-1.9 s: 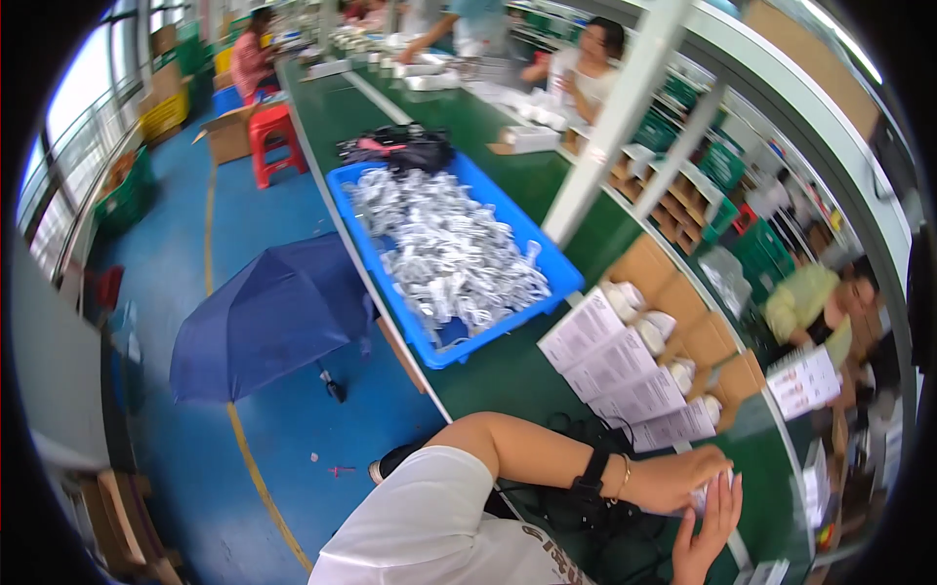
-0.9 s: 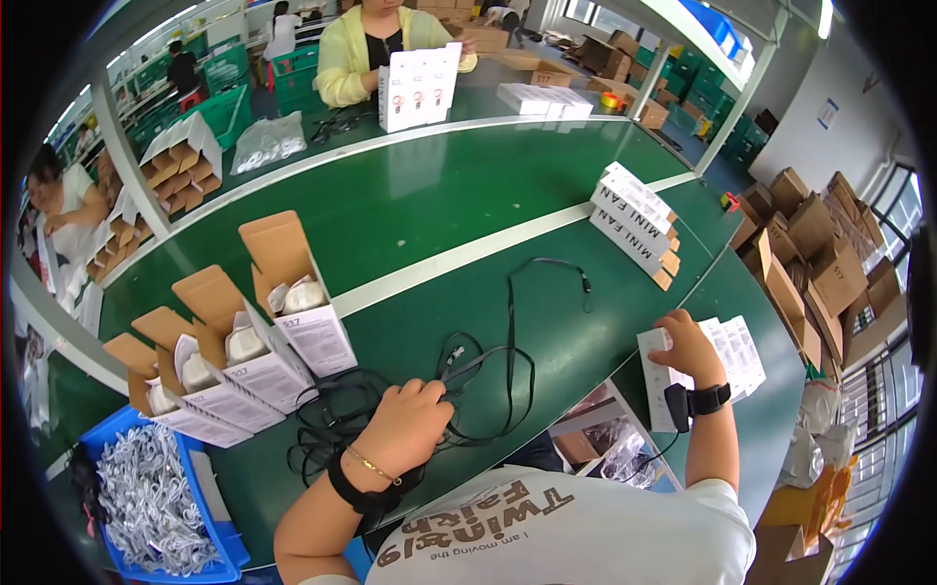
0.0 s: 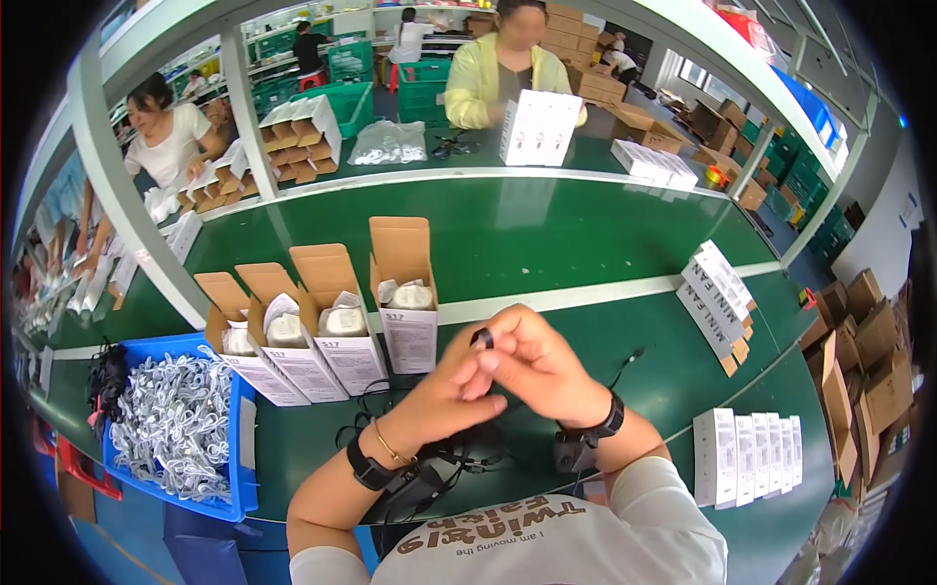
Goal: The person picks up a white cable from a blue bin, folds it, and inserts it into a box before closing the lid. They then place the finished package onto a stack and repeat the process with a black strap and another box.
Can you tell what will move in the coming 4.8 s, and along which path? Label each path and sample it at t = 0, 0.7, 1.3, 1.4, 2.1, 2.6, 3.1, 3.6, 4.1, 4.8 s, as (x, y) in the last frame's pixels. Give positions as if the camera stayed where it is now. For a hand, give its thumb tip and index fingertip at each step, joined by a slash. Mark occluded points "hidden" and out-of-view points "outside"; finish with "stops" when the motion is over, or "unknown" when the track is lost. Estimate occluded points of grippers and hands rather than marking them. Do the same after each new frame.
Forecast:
black lanyard strap: (482, 339) (543, 320) (498, 319) (496, 359) (556, 303) (498, 309) (466, 374) (462, 370) (479, 399) (461, 300)
coiled white USB cable: hidden hidden hidden hidden hidden hidden (458, 387) (463, 367) (508, 398) (484, 287)
left hand: (494, 375)/(501, 360) (424, 363)/(442, 346) (471, 354)/(467, 326) (491, 373)/(483, 345) (224, 389)/(211, 388) (174, 403)/(172, 395) (450, 407)/(444, 398) (430, 378)/(441, 365) (465, 419)/(469, 402) (443, 356)/(448, 317)
right hand: (493, 357)/(482, 337) (682, 234)/(666, 223) (569, 292)/(578, 232) (498, 367)/(484, 309) (578, 292)/(552, 307) (508, 321)/(486, 311) (467, 360)/(460, 349) (478, 384)/(469, 365) (485, 382)/(467, 349) (465, 310)/(441, 269)

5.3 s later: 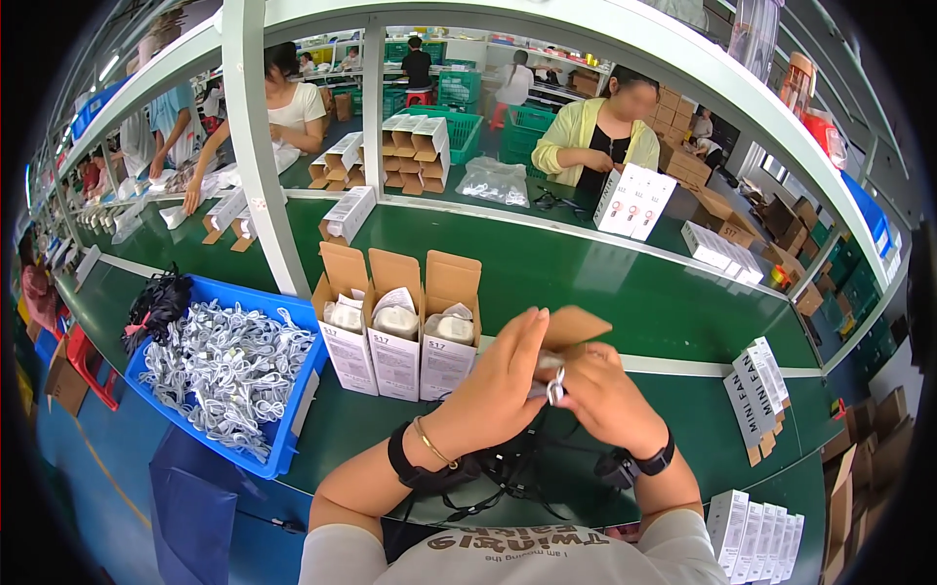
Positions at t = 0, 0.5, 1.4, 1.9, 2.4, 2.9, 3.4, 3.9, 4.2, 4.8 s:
black lanyard strap: (562, 390) (570, 394) (549, 361) (572, 375) (578, 386) (573, 388) (579, 377) (594, 374) (590, 389) hidden
coiled white USB cable: (553, 388) (566, 378) (537, 354) (555, 365) (562, 378) (562, 372) (562, 365) (576, 369) (573, 386) (564, 372)
white mini fan box with brown flap: (550, 373) (564, 378) (542, 367) (558, 375) (560, 385) (557, 399) (553, 402) (557, 403) stops
left hand: (539, 382)/(548, 312) (555, 399)/(560, 320) (546, 374)/(530, 297) (560, 386)/(550, 307) (564, 398)/(559, 322) (565, 396)/(559, 329) (563, 398)/(553, 328) (568, 400)/(552, 330) (571, 407)/(558, 338) (566, 403)/(556, 337)
right hand: (558, 401)/(554, 378) (573, 400)/(577, 388) (561, 358)/(561, 349) (575, 368)/(571, 357) (587, 393)/(582, 378) (583, 378)/(583, 367) (582, 377)/(585, 363) (596, 375)/(603, 358) (593, 398)/(596, 380) (578, 378)/(573, 374)

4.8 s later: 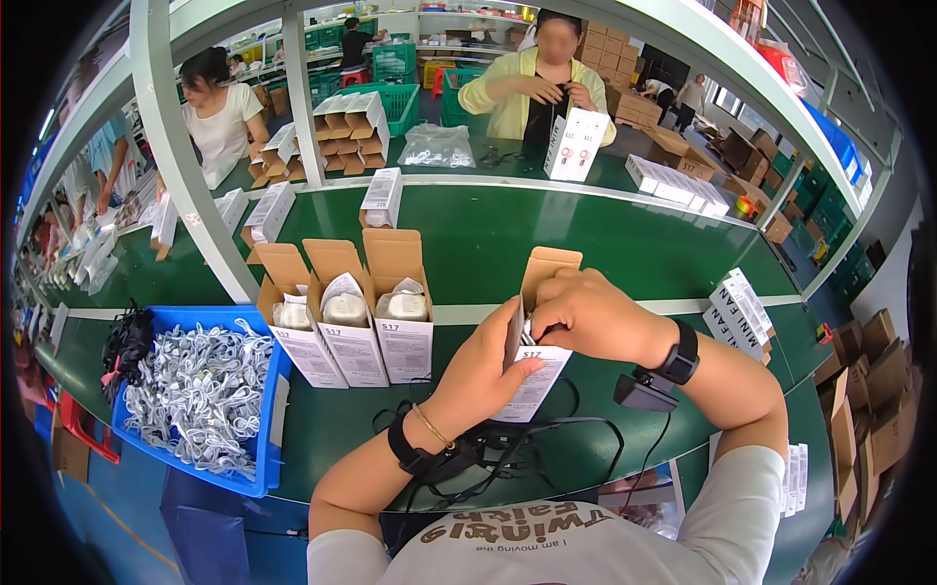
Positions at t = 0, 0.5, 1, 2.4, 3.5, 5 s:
white mini fan box with brown flap: (531, 373) (532, 375) (543, 361) (539, 342) (615, 341) (720, 450)
left hand: (537, 365)/(514, 298) (541, 372)/(520, 300) (540, 370)/(517, 295) (537, 370)/(519, 301) (548, 427)/(568, 356) (229, 553)/(454, 558)
right hand: (545, 337)/(539, 334) (557, 364)/(548, 351) (571, 359)/(560, 317) (556, 358)/(534, 339) (640, 336)/(654, 305) (505, 298)/(497, 283)

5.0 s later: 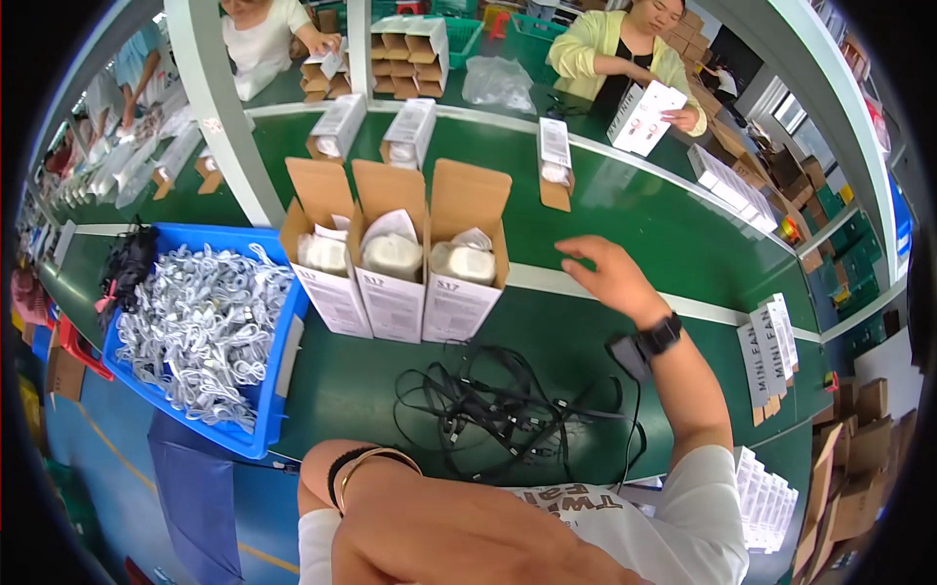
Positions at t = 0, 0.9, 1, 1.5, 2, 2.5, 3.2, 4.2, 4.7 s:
open white mini fan box: (555, 155) (519, 147) (526, 146) (540, 149) (494, 131) (511, 135) (710, 290) (761, 342) (759, 348)
open white mini fan box: (408, 135) (408, 135) (408, 135) (408, 135) (408, 135) (480, 120) (691, 302) (737, 348) (730, 348)
left hand: outside outside/(149, 582) unknown
right hand: (569, 266)/(563, 247) (472, 190)/(471, 175) (469, 182)/(470, 165) (516, 172)/(515, 153) (483, 174)/(481, 154) (488, 168)/(492, 155) (712, 336)/(719, 323) (730, 369)/(742, 352) (724, 386)/(746, 395)

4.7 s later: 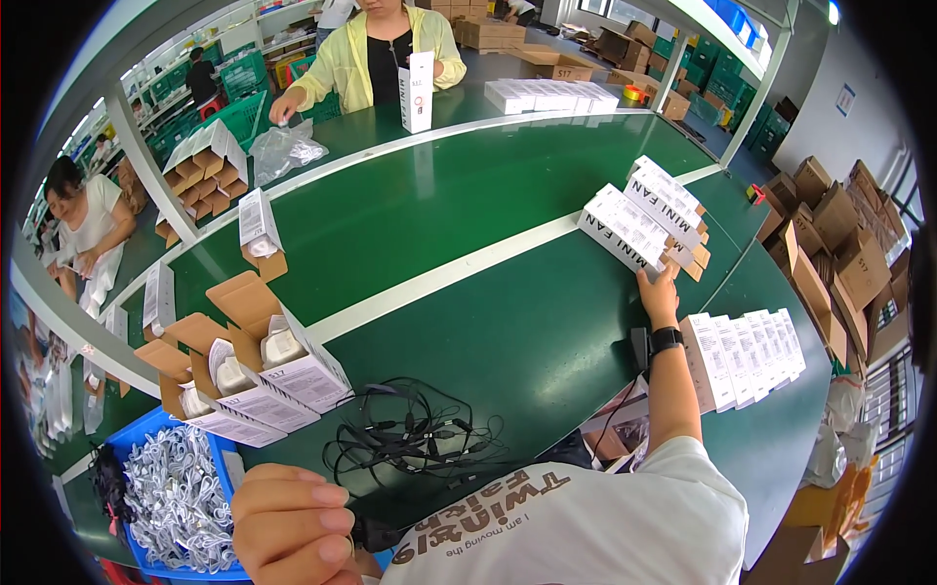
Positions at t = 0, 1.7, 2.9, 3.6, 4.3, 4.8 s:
black lanyard strap: hidden (323, 327) (461, 288) (398, 322) (397, 333) (413, 366)
coiled white USB cable: hidden hidden hidden (172, 429) (413, 342) (454, 385)
left hand: outside/(331, 540) (243, 334)/(253, 295) (203, 417)/(202, 419) (156, 428)/(157, 426) (378, 362)/(374, 343) (379, 385)/(379, 373)
right hand: (639, 273)/(669, 266) (445, 275)/(417, 236) (470, 232)/(442, 255) (407, 327)/(381, 318) (391, 340)/(372, 329) (391, 355)/(380, 341)

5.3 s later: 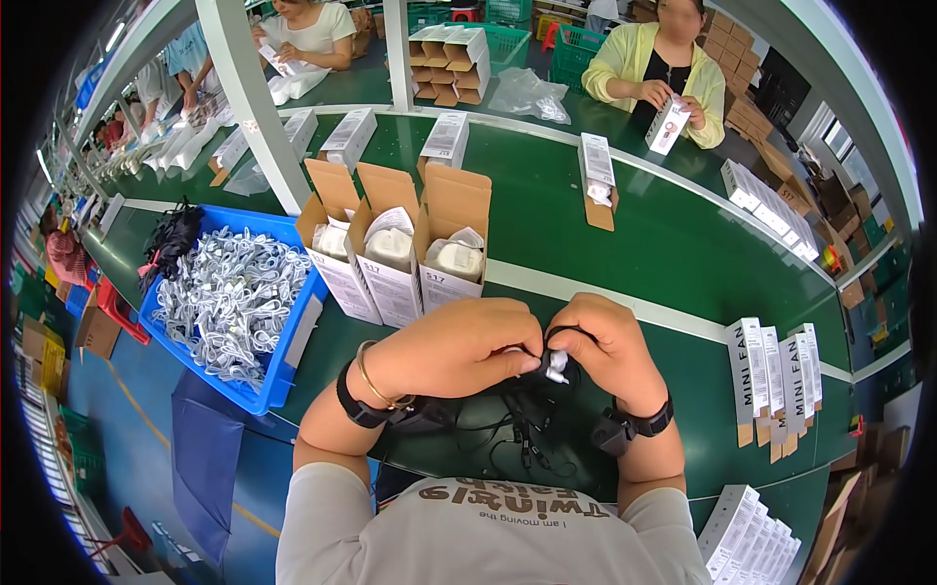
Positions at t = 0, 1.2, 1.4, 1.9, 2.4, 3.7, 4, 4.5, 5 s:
black lanyard strap: (553, 342) (559, 361) (559, 310) (578, 267) (530, 293) hidden hidden hidden hidden
coiled white USB cable: (558, 366) (577, 359) (582, 295) (603, 253) (515, 293) hidden hidden hidden hidden
white mini fan box with brown flap: (451, 279) (451, 279) (451, 279) (451, 279) (505, 289) (562, 280) (554, 275) (571, 266) (562, 273)
left hand: (526, 363)/(530, 353) (541, 351)/(534, 347) (541, 315)/(538, 314) (519, 312)/(534, 268) (488, 310)/(486, 210) (544, 306)/(526, 197) (547, 291)/(531, 203) (549, 288)/(533, 221) (545, 291)/(544, 236)
right hand: (549, 341)/(557, 335) (573, 328)/(571, 314) (569, 321)/(548, 303) (584, 266)/(566, 236) (530, 309)/(518, 282) (550, 310)/(554, 283) (551, 317)/(562, 268) (615, 286)/(571, 232) (602, 230)/(572, 211)

